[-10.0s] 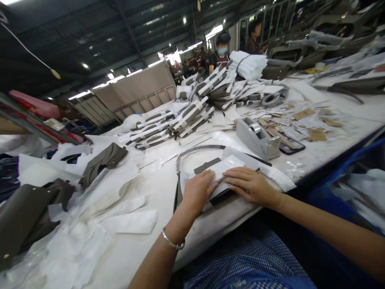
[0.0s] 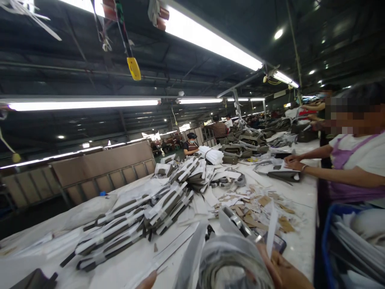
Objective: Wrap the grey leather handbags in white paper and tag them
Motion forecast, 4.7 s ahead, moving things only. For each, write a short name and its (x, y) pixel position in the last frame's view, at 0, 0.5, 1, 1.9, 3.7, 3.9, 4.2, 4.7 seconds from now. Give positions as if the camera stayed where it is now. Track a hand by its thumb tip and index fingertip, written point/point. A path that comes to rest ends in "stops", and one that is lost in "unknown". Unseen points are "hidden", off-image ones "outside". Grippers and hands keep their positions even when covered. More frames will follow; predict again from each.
grey leather handbag in white wrapping: (202, 249) (202, 249) (202, 249) outside hidden outside outside outside
brown cardboard strip: (272, 230) (278, 254) (287, 286) (222, 276) hidden outside outside outside
coiled strap in plastic wrap: (232, 265) (232, 285) outside outside hidden hidden hidden hidden

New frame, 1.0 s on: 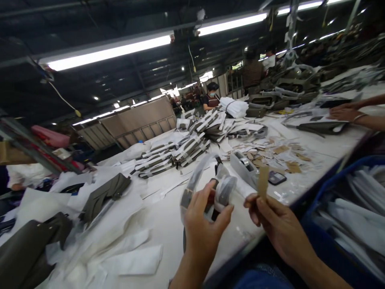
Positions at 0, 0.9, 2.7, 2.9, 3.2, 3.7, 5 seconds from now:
grey leather handbag in white wrapping: (208, 197) (203, 198) hidden (205, 196) (201, 212) (201, 217) (199, 215)
brown cardboard strip: (263, 183) (220, 179) hidden (216, 183) (209, 200) (200, 198) (201, 193)
coiled strap in plastic wrap: (224, 193) (209, 195) hidden hidden hidden hidden hidden
left hand: (226, 206)/(213, 184) (183, 181)/(188, 187) unknown
right hand: (255, 198)/(248, 203) (218, 189)/(215, 201) unknown

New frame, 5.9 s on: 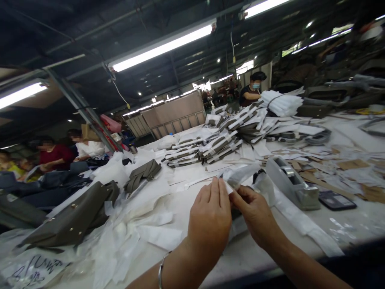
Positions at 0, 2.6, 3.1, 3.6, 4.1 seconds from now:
grey leather handbag in white wrapping: (241, 197) (247, 197) (236, 212) stops
left hand: (221, 196)/(223, 181) (225, 182)/(219, 177) (229, 190)/(226, 180) (231, 192)/(228, 183) (228, 187)/(223, 181)
right hand: (227, 191)/(228, 200) (312, 199)/(308, 206) (239, 190)/(238, 198) (235, 190)/(240, 199) (238, 184)/(240, 197)

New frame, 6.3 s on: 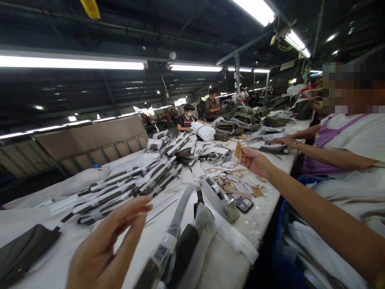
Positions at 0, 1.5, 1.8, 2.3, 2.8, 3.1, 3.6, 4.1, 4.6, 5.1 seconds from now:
hang tag with string: (238, 151) (209, 217) (204, 236) (214, 276) outside outside outside outside outside outside
left hand: (141, 218)/(138, 201) (205, 189)/(200, 195) (187, 173)/(192, 170) (180, 206)/(189, 195) (137, 280)/(144, 269) outside (130, 288)/outside outside outside outside
right hand: (241, 149)/(238, 151) (204, 216)/(197, 191) (205, 234)/(194, 212) (201, 234)/(193, 229) outside outside outside outside outside outside

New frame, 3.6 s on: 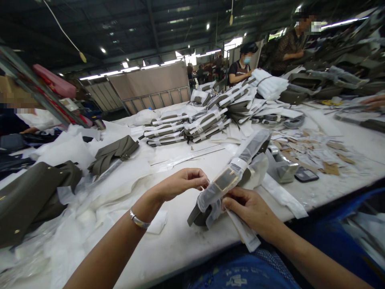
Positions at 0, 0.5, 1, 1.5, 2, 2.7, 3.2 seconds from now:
hang tag with string: (244, 230) (218, 227) (205, 210) (197, 198) (195, 197) (222, 242) (217, 214)
left hand: (209, 180)/(207, 185) (192, 183)/(195, 180) (188, 194)/(203, 187) (179, 211)/(191, 191) (203, 203)/(197, 187) (218, 252)/(228, 252) (210, 220)/(187, 197)
right hand: (221, 199)/(220, 204) (237, 218)/(224, 207) (221, 208)/(213, 208) (213, 200)/(209, 197) (212, 203)/(204, 199) (220, 186)/(213, 175) (259, 193)/(251, 186)

